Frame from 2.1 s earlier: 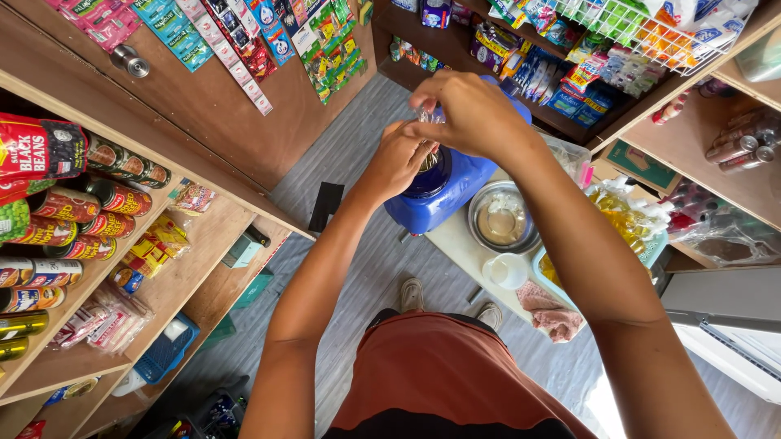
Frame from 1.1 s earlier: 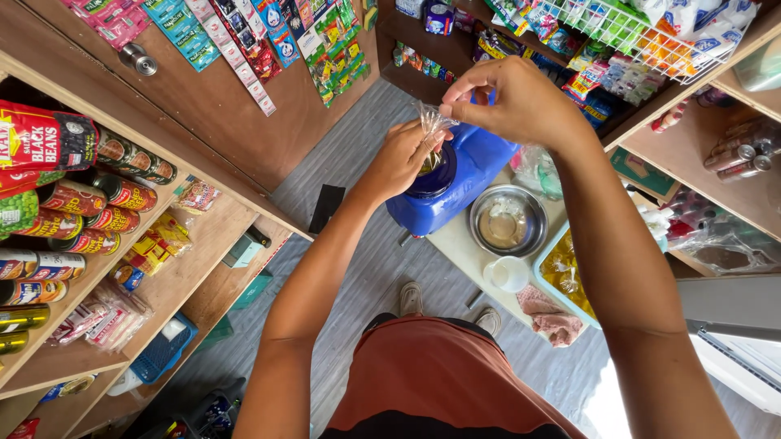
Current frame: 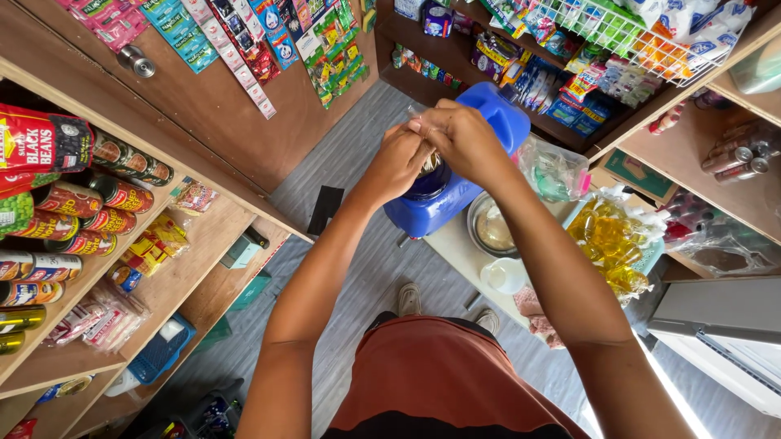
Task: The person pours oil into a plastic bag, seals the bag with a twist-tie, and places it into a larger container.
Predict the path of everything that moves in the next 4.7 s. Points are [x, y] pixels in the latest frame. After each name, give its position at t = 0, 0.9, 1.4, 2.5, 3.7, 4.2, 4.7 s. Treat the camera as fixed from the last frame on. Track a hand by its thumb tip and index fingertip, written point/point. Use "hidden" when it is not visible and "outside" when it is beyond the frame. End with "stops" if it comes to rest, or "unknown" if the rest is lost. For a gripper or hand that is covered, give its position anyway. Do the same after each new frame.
small clear plastic bag of oil: [428, 156] [439, 154] [455, 163] [539, 192] [537, 203] stops
left hand: [434, 139]/[434, 143] [440, 127]/[439, 131] [461, 133]/[465, 140] [556, 154]/[561, 178] [565, 165]/[582, 162] [561, 165]/[571, 177] [554, 168]/[566, 180]
right hand: [416, 125]/[412, 120] [412, 109]/[418, 115] [433, 108]/[435, 105] [552, 186]/[520, 187] [551, 205]/[502, 221] [512, 226]/[529, 197] [510, 223]/[562, 191]

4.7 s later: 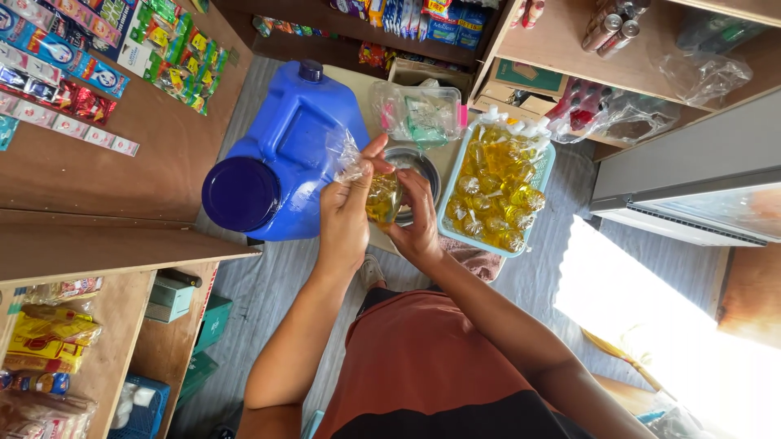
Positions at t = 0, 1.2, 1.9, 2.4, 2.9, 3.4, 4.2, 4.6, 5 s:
small clear plastic bag of oil: [379, 195] [397, 216] [383, 215] [357, 223] [338, 213] [344, 194] [343, 195] [345, 203] [336, 199]
left hand: [367, 166]/[388, 171] [395, 190]/[398, 196] [390, 193]/[399, 202] [365, 210]/[370, 209] [365, 215]/[338, 182] [376, 200]/[336, 161] [371, 209]/[346, 179] [370, 215]/[359, 179] [367, 203]/[342, 183]
right hand: [377, 215]/[402, 173] [416, 215]/[369, 201] [396, 204]/[340, 194] [377, 214]/[380, 198] [344, 207]/[347, 203] [339, 182]/[345, 183] [338, 177]/[362, 177] [334, 172]/[353, 180] [338, 186]/[350, 200]

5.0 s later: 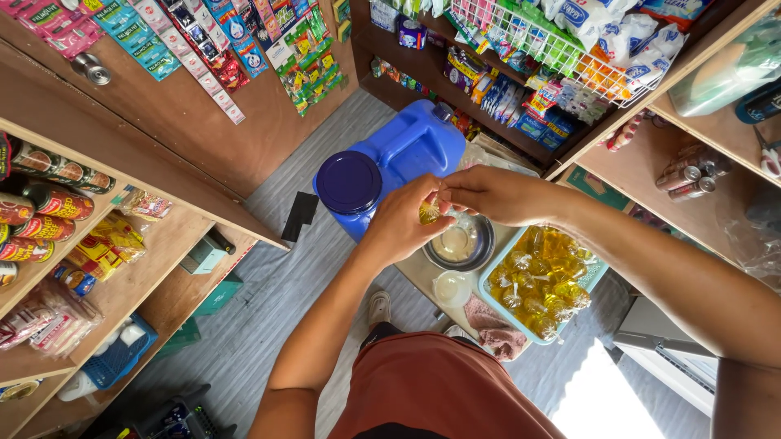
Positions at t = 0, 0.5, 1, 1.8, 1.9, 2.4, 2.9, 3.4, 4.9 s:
small clear plastic bag of oil: [431, 210] [433, 217] [432, 219] [426, 221] [429, 217] [426, 225] [427, 227] [407, 203] [356, 195]
left hand: [454, 224]/[439, 199] [449, 242]/[441, 206] [438, 238]/[445, 198] [448, 241]/[440, 213] [452, 232]/[436, 208] [448, 246]/[440, 220] [429, 220]/[438, 217] [411, 200]/[414, 190] [357, 171]/[361, 166]
right hand: [442, 199]/[443, 215] [443, 194]/[443, 205] [440, 188]/[448, 205] [440, 200]/[440, 213] [437, 202]/[438, 214] [437, 203]/[433, 214] [445, 195]/[445, 207] [433, 213]/[430, 226] [372, 171]/[365, 164]

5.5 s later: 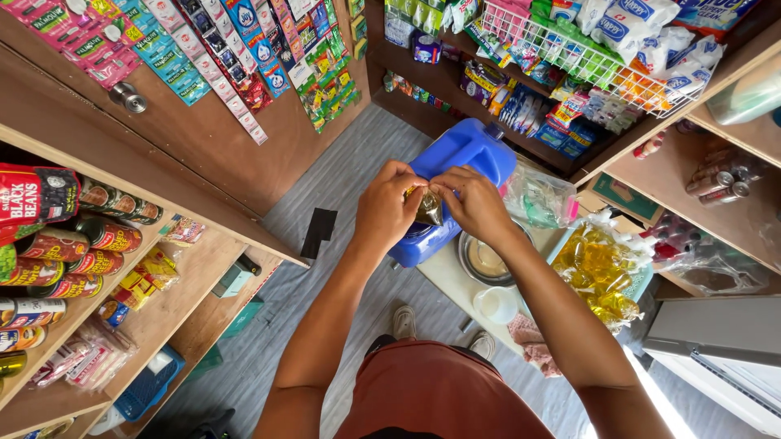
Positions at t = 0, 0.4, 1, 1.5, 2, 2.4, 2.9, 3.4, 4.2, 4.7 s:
left hand: [424, 189]/[422, 184] [419, 189]/[418, 186] [421, 194]/[417, 188] [422, 190]/[418, 186] [420, 188]/[418, 183] [425, 192]/[424, 188] [414, 188]/[419, 186] [405, 179]/[413, 176] [412, 185]/[417, 183] [414, 187]/[422, 188]
right hand: [438, 189]/[434, 185] [431, 188]/[431, 184] [426, 191]/[427, 188] [427, 191]/[430, 188] [425, 196]/[425, 186] [432, 186]/[434, 182] [426, 183]/[427, 180] [422, 175]/[422, 169] [421, 186]/[425, 176] [422, 196]/[426, 182]

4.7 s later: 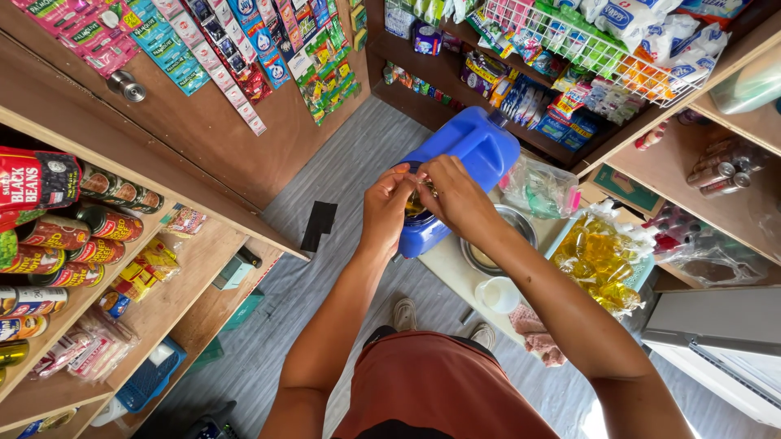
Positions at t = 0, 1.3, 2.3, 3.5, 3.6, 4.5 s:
left hand: [411, 181]/[419, 182] [416, 180]/[426, 182] [434, 195]/[428, 188] [439, 198]/[434, 190] [440, 199]/[435, 192] [438, 203]/[433, 197]
right hand: [419, 190]/[423, 176] [421, 188]/[427, 181] [437, 194]/[436, 187] [439, 195]/[446, 191] stops

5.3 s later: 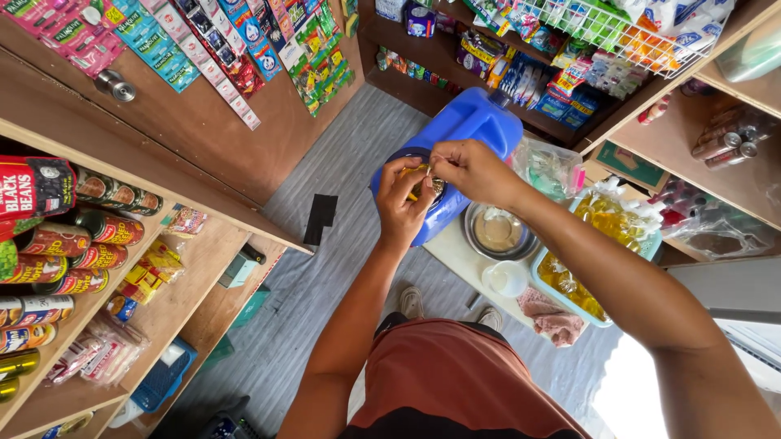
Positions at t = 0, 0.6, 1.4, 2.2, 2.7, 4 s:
small clear plastic bag of oil: [420, 185] [419, 187] [454, 203] [592, 270] [610, 272] hidden
left hand: [429, 178]/[427, 172] [430, 177]/[426, 172] [471, 218]/[459, 179] [612, 289]/[609, 255] [617, 283]/[619, 257] [594, 164]/[588, 158]
right hand: [432, 166]/[440, 177] [430, 169]/[435, 181] [473, 199]/[476, 205] [582, 293]/[597, 272] [630, 305]/[635, 291] [650, 298]/[639, 288]

